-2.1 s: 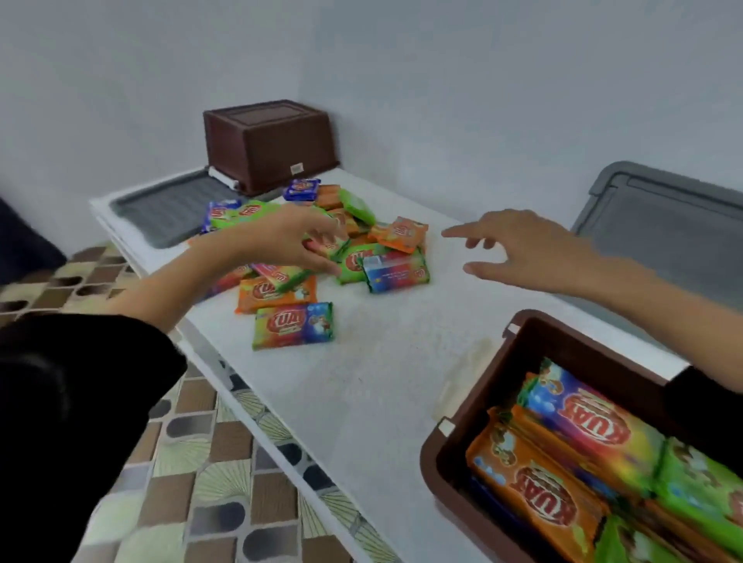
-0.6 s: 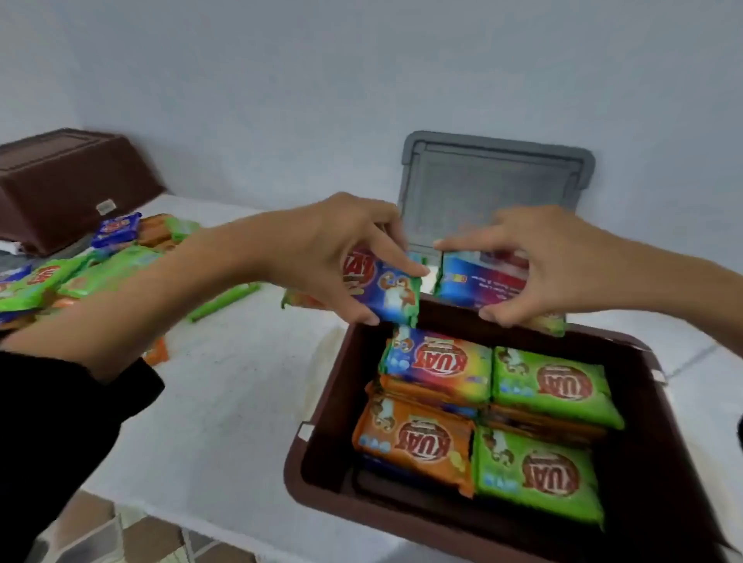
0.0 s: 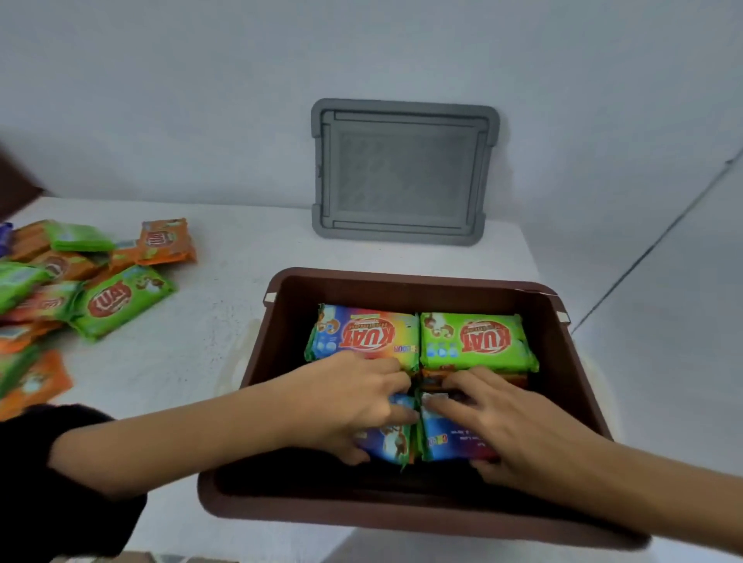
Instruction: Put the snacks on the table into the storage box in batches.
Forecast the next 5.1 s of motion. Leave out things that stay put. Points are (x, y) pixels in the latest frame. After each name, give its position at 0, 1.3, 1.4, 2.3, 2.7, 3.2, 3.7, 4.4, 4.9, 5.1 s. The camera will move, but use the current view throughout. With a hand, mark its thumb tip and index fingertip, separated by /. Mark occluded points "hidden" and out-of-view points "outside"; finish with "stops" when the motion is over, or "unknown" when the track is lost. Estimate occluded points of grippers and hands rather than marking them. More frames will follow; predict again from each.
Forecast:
rainbow snack packet: (377, 436) (374, 404) (374, 404) (374, 404) (374, 404) hidden hidden hidden hidden hidden
rainbow snack packet: (462, 434) hidden hidden hidden (446, 417) hidden hidden hidden hidden hidden
green snack packet: (120, 298) (120, 298) (128, 295) (142, 252) (264, 275) (372, 416) (377, 415) (358, 394) stops
orange snack packet: (165, 240) (165, 240) (163, 240) (230, 196) (389, 252) (477, 422) (471, 417) hidden hidden hidden
green snack packet: (16, 284) (16, 284) (16, 284) (16, 284) (16, 284) (16, 284) (16, 284) (16, 284) (16, 284) outside
left hand: (349, 469)/(401, 414) (132, 285)/(108, 245) (146, 297)/(114, 256) (159, 266)/(135, 221) (278, 311)/(293, 239) (383, 446)/(399, 372) (395, 454)/(398, 380) outside outside outside
right hand: (487, 499)/(435, 420) (158, 237)/(142, 209) (137, 246)/(135, 223) (188, 205)/(163, 162) (378, 303)/(302, 212) (480, 459)/(414, 392) (454, 443)/(399, 381) (108, 308)/(55, 274) outside/(10, 311) outside

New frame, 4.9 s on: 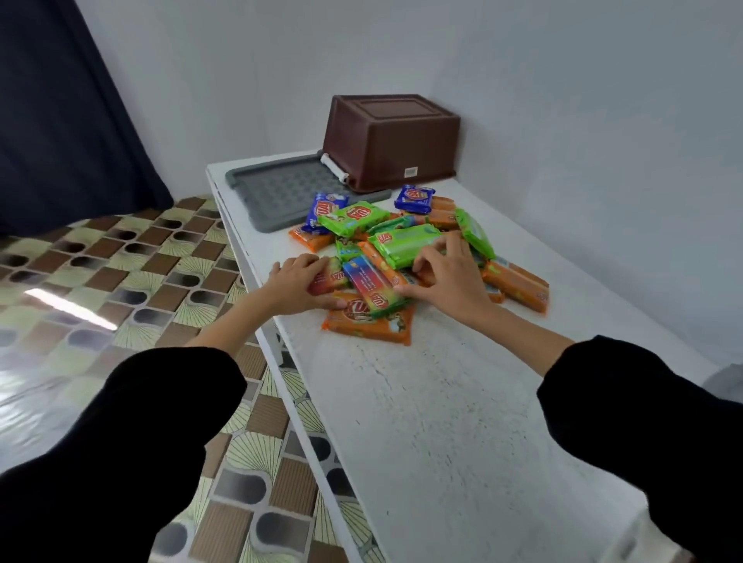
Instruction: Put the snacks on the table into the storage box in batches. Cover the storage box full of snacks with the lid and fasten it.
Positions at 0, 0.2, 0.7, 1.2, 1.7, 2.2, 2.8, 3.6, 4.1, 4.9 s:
rainbow snack packet: (325, 277) (321, 277) (318, 283) (426, 237) outside outside outside outside outside hidden
green snack packet: (406, 244) (400, 247) (404, 252) (569, 263) outside outside outside outside outside hidden
left hand: (343, 302)/(327, 256) (340, 289)/(327, 256) (334, 290)/(329, 255) (449, 271)/(459, 220) outside outside outside outside outside outside
right hand: (395, 284)/(418, 264) (386, 276)/(390, 237) (418, 275)/(377, 239) (552, 287)/(526, 212) outside outside outside outside outside unknown

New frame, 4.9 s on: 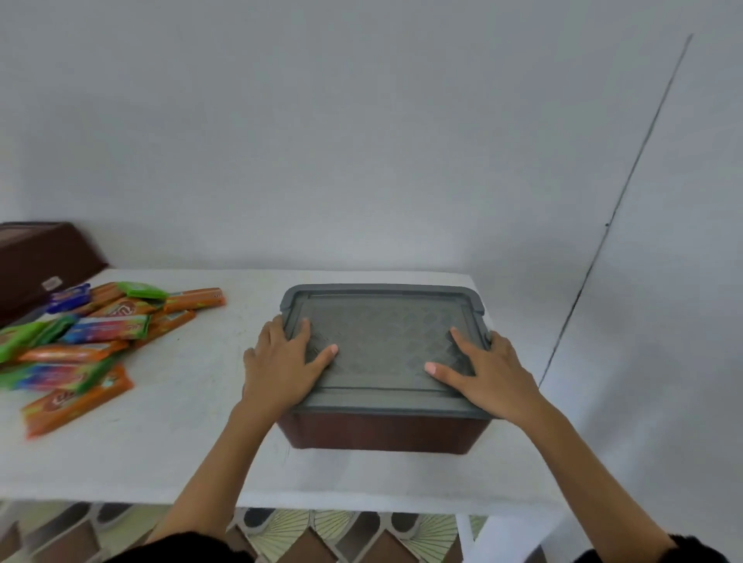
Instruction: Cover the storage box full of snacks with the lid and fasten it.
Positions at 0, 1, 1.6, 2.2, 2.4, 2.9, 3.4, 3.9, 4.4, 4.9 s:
gray box lid: (383, 346) (377, 345) (377, 345) (380, 346) (380, 346) (380, 345) (380, 310) (379, 260) (378, 240) (380, 238)
brown storage box: (383, 427) (383, 427) (383, 427) (383, 427) (383, 427) (386, 418) (391, 380) (389, 321) (385, 292) (387, 288)
left hand: (333, 340)/(306, 312) (334, 340)/(304, 304) (327, 342)/(295, 294) (333, 345)/(306, 303) (337, 352)/(308, 309) (362, 347)/(352, 328) (359, 303)/(355, 318) (358, 258)/(357, 271) (358, 236)/(355, 252) (355, 243)/(355, 244)
right hand: (427, 362)/(451, 320) (452, 347)/(440, 316) (427, 351)/(439, 320) (426, 350)/(438, 320) (427, 351)/(437, 321) (418, 340)/(421, 337) (425, 295)/(423, 322) (415, 251)/(417, 277) (409, 230)/(411, 252) (410, 233)/(412, 249)

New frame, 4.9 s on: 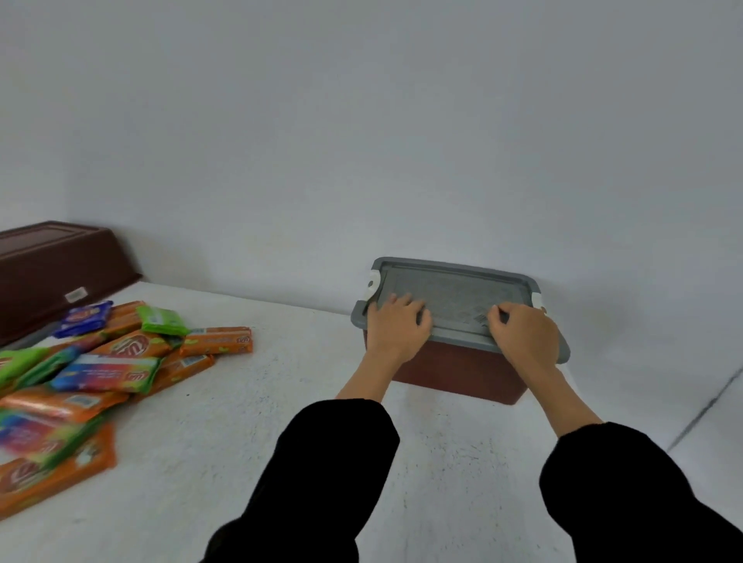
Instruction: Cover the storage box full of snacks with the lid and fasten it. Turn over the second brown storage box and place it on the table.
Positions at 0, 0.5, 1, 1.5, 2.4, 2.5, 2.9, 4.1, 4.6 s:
gray box lid: (459, 304) (442, 300) stops
brown storage box: (456, 367) (444, 355) stops
brown storage box: (58, 275) (58, 275) (58, 275) (66, 297) (116, 269) (148, 288) (254, 372) (290, 440) (320, 466)
left hand: (425, 307)/(422, 304) (49, 325)/(72, 299) outside outside outside/(12, 172) (11, 222)/(49, 191) (145, 312)/(181, 273) (234, 418)/(227, 366) (261, 361)/(262, 324)
right hand: (501, 304)/(500, 324) (193, 312)/(212, 289) outside outside/(40, 235) (5, 218)/(70, 197) (39, 240)/(105, 216) (166, 330)/(234, 298) (243, 440)/(279, 379) (306, 470)/(365, 400)

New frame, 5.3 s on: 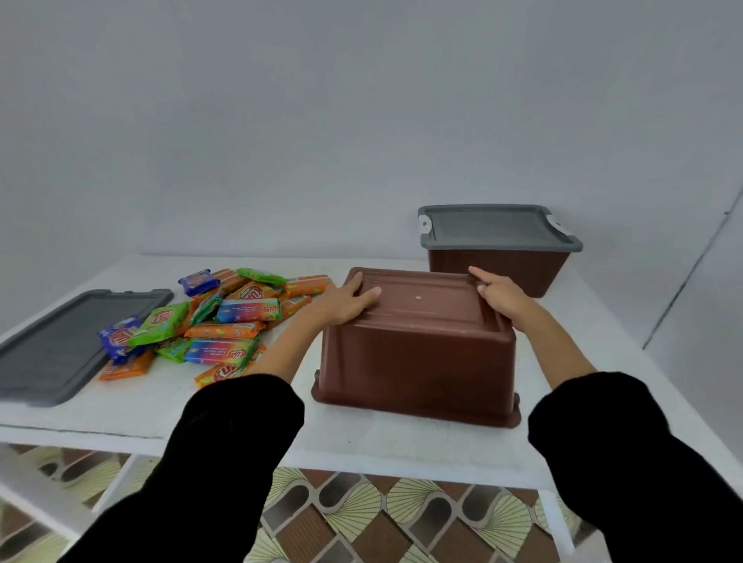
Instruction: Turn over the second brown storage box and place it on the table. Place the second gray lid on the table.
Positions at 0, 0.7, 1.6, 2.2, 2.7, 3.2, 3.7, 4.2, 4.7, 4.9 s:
brown storage box: (418, 344) (427, 297) (431, 314) (427, 328) (418, 334) (421, 330) (423, 327) (422, 332) (424, 349) (424, 349)
left hand: (378, 289)/(359, 270) (377, 232)/(374, 243) (388, 249)/(371, 240) (348, 249)/(349, 242) (364, 313)/(340, 268) (331, 269)/(331, 265) (357, 286)/(334, 265) (345, 279)/(329, 257) (106, 284)/(112, 284) (24, 302)/(31, 301)
right hand: (482, 287)/(469, 267) (484, 233)/(495, 245) (477, 243)/(495, 234) (518, 263)/(512, 257) (474, 325)/(493, 278) (533, 291)/(507, 322) (477, 283)/(498, 256) (457, 290)/(476, 258) (208, 260)/(214, 237) (134, 287)/(140, 268)

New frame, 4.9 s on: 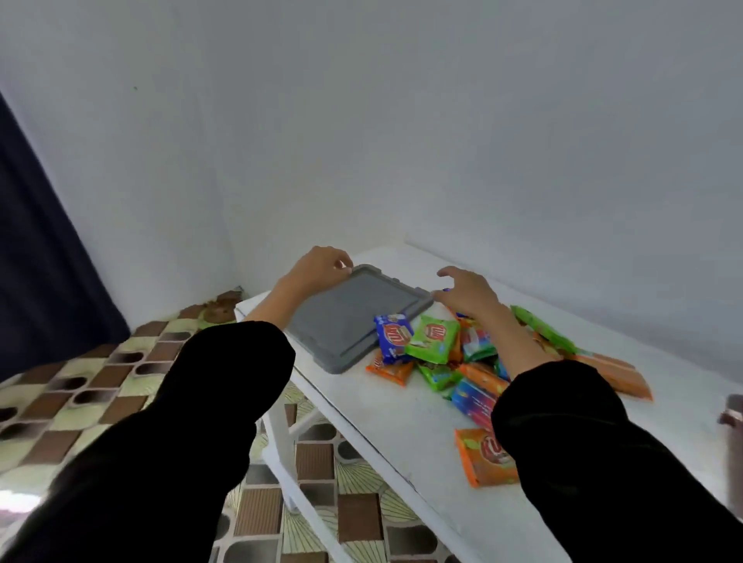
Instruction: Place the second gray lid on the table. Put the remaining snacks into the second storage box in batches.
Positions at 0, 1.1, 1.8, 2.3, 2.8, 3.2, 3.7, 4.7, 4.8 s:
gray box lid: (348, 316) (416, 199) outside outside outside outside stops
green snack packet: (433, 338) (433, 338) (433, 338) (433, 338) (433, 338) (437, 341) (442, 344) (450, 331) (465, 315)
orange snack packet: (612, 374) (612, 374) (612, 374) (612, 374) (612, 374) (612, 374) (608, 370) (618, 367) (628, 354)
left hand: (347, 272)/(348, 271) (392, 208)/(383, 161) (735, 289)/(721, 222) (714, 326)/(718, 257) (724, 324)/(711, 259) (585, 277)/(575, 246) (492, 331)/(450, 312) (465, 333)/(443, 316) (476, 318)/(458, 297)
right hand: (430, 294)/(437, 274) (442, 224)/(469, 180) outside outside outside (629, 324)/(623, 288) (609, 395)/(577, 344) (619, 386)/(588, 346) (620, 376)/(599, 333)

